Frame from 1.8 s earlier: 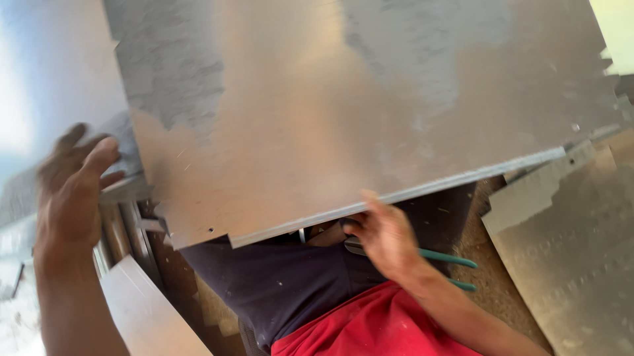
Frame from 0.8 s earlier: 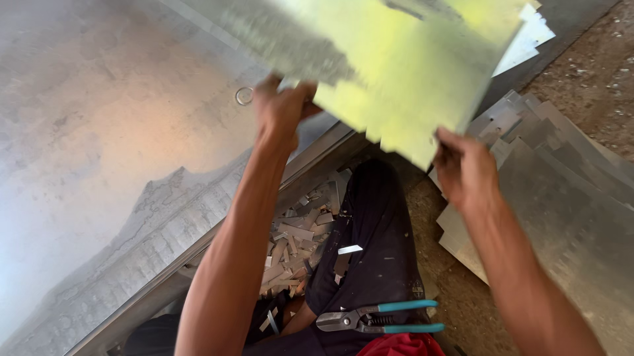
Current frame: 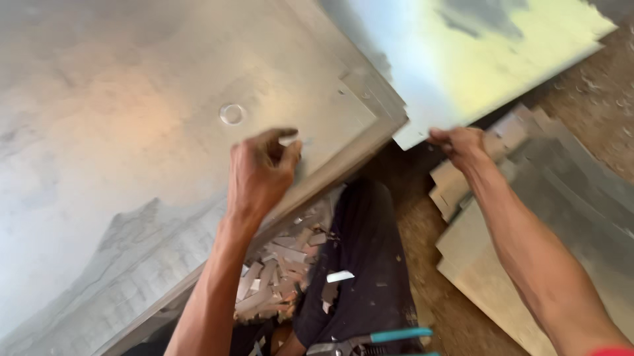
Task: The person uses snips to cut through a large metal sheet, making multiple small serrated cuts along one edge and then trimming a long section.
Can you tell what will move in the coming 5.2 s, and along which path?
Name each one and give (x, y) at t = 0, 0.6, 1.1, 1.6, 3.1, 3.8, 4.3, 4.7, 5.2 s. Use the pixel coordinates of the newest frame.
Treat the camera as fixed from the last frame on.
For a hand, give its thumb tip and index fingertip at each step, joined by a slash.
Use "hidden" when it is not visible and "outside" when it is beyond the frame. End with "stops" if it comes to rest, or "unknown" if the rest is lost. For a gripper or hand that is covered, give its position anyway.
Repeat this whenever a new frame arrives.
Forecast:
notched metal sheet with folded edge: (475, 54) (429, 85) stops
large stained metal sheet with embossed ring: (139, 138) (161, 165) (175, 190) (211, 179) (182, 258) (188, 269) (177, 279) (192, 265) (224, 218)
tin snips with teal handles: (365, 345) (365, 345) (330, 283) (403, 239) (368, 256) (223, 347) (228, 338) (309, 303) (346, 249)
left hand: (295, 144)/(294, 129) (322, 137)/(300, 99) (317, 232)/(308, 220) (338, 182)/(347, 180) (223, 303)/(223, 306) (216, 338)/(197, 315) (221, 344)/(208, 319) (233, 333)/(234, 326) (324, 218)/(324, 210)
right hand: (448, 127)/(446, 126) (396, 185)/(395, 179) (396, 307)/(393, 271) (426, 297)/(420, 290) (440, 288)/(438, 263) (324, 331)/(303, 312) (314, 319)/(315, 312) (384, 301)/(384, 302) (386, 310)/(372, 296)

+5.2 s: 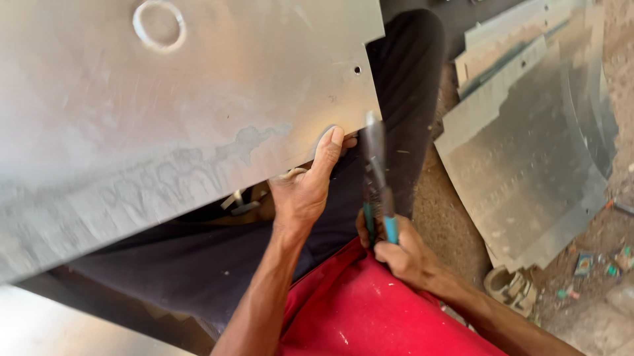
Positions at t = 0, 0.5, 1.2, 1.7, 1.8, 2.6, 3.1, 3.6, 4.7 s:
large stained metal sheet with embossed ring: (168, 104) (168, 93) (150, 143) (163, 129) (151, 129) (136, 154) (48, 245) (31, 278) (98, 205)
tin snips with teal handles: (377, 183) (379, 173) (351, 181) (360, 180) (343, 185) (392, 178) (312, 206) (195, 251) (322, 178)
left hand: (338, 133)/(336, 122) (253, 154)/(254, 150) (249, 156)/(264, 148) (282, 127)/(280, 118) (298, 123)/(292, 113) (213, 229)/(201, 213) (160, 191)/(175, 187) (112, 275)/(116, 266) (240, 174)/(257, 163)
right hand: (379, 249)/(361, 231) (379, 235)/(368, 228) (405, 219)/(383, 201) (393, 251)/(370, 219) (352, 276)/(335, 242) (401, 232)/(389, 218) (368, 229)/(357, 228) (300, 246)/(276, 230) (375, 202)/(375, 194)

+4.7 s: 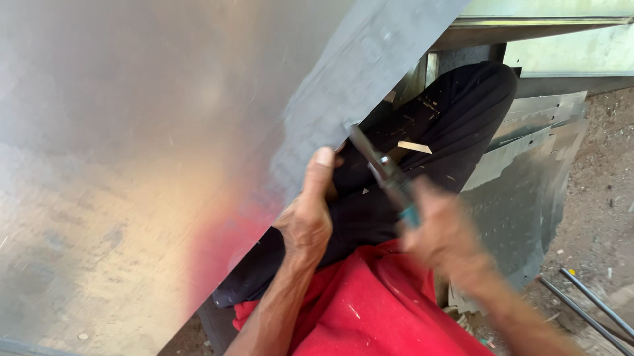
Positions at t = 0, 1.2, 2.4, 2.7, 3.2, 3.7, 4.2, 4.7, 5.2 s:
large stained metal sheet with embossed ring: (168, 138) (147, 147) (243, 70) (231, 71) (216, 66) (294, 62) (350, 59) (340, 73) (245, 94)
tin snips with teal handles: (386, 176) (391, 247) (391, 247) (391, 247) (391, 247) (377, 253) (425, 214) (418, 202) (395, 211)
small dark metal template with bright tab: (406, 149) (396, 140) (465, 138) (492, 138) (424, 203) hidden hidden hidden hidden
left hand: (327, 150)/(334, 145) (131, 308)/(114, 311) (359, 173)/(348, 159) (356, 162)/(358, 179) (340, 170)/(328, 169) (399, 160)/(395, 154) (434, 159)/(429, 152) (438, 150)/(433, 144) (224, 179)/(220, 176)
right hand: (409, 213)/(409, 205) (398, 134)/(405, 112) (446, 226)/(435, 216) (462, 125)/(465, 103) (416, 212)/(409, 206) (403, 283)/(390, 256) (424, 276)/(403, 249) (415, 259)/(403, 252) (422, 262)/(403, 235)

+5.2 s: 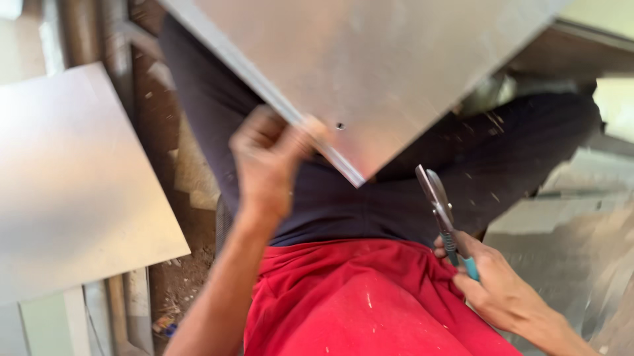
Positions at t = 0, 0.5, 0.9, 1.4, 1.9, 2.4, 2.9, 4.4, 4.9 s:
large stained metal sheet with embossed ring: (362, 54) (340, 60) (338, 60) (358, 56) (364, 54) (360, 39) (272, 59) (452, 59) (349, 43)
tin snips with teal handles: (444, 220) (378, 200) (376, 199) (401, 191) (437, 219) (447, 194) (370, 152) (464, 203) (444, 196)
left hand: (313, 128)/(307, 126) (313, 166)/(315, 164) (320, 176)/(324, 176) (367, 190)/(370, 188) (313, 148)/(301, 136) (345, 162)/(353, 177) (247, 164)/(249, 143) (507, 159)/(499, 148) (379, 158)/(367, 145)
right hand: (457, 276)/(444, 246) (404, 254)/(373, 217) (397, 249)/(385, 233) (422, 232)/(421, 225) (451, 249)/(451, 243) (462, 228)/(454, 222) (415, 188)/(394, 169) (447, 244)/(438, 231) (478, 224)/(485, 195)

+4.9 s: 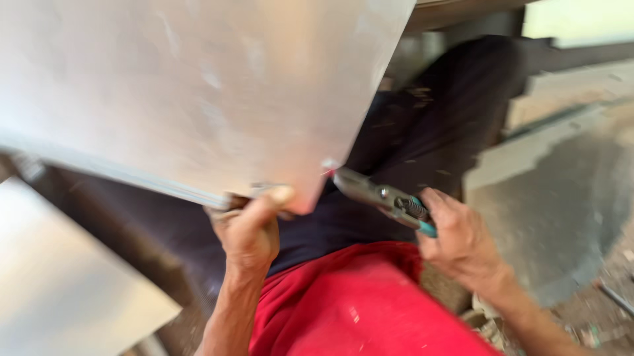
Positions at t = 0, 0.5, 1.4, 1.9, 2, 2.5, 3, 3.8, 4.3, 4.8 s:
large stained metal sheet with embossed ring: (208, 84) (149, 101) (122, 108) (101, 114) (100, 116) (107, 118) (115, 118) (116, 102) (160, 79) (183, 41)
tin snips with teal handles: (386, 200) (369, 171) (321, 146) (300, 155) (322, 139) (333, 148) (284, 189) (307, 199) (401, 226) (392, 250)
left hand: (285, 187)/(273, 175) (238, 167)/(221, 159) (210, 155)/(210, 146) (199, 159)/(196, 151) (192, 162)/(197, 155) (196, 164)/(198, 158) (214, 159)/(211, 156) (213, 173)/(204, 159) (308, 120)/(296, 113) (184, 158)/(193, 158)
right hand: (424, 222)/(426, 190) (402, 210)/(390, 200) (368, 194)/(350, 179) (330, 189)/(325, 180) (365, 170)/(360, 164) (377, 172)/(379, 170) (305, 246)/(298, 228) (342, 233)/(332, 221) (427, 266)/(438, 250) (348, 253)/(344, 243)

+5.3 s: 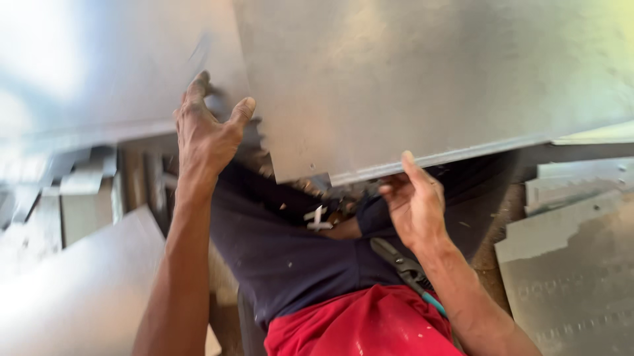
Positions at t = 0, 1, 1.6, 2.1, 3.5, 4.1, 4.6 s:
large stained metal sheet with embossed ring: (426, 74) (622, 87) outside outside hidden hidden hidden
large smooth metal sheet with embossed ring: (109, 59) (109, 59) (313, 54) (324, 97) (348, 95) (360, 109) (392, 116)
tin snips with teal handles: (408, 272) (408, 272) (408, 272) (408, 272) (442, 305) (611, 321) (477, 226)
left hand: (250, 102)/(199, 68) (547, 45)/(531, 49) (388, 82)/(370, 28) (376, 185)/(435, 161) (463, 258)/(452, 248) (475, 173)/(471, 172) (493, 184)/(485, 182)
right hand: (411, 162)/(398, 162) (564, 170)/(557, 171) (519, 188)/(512, 199) (416, 233)/(418, 225) (456, 344)/(447, 325) (514, 316)/(512, 305) (438, 269)/(426, 258)

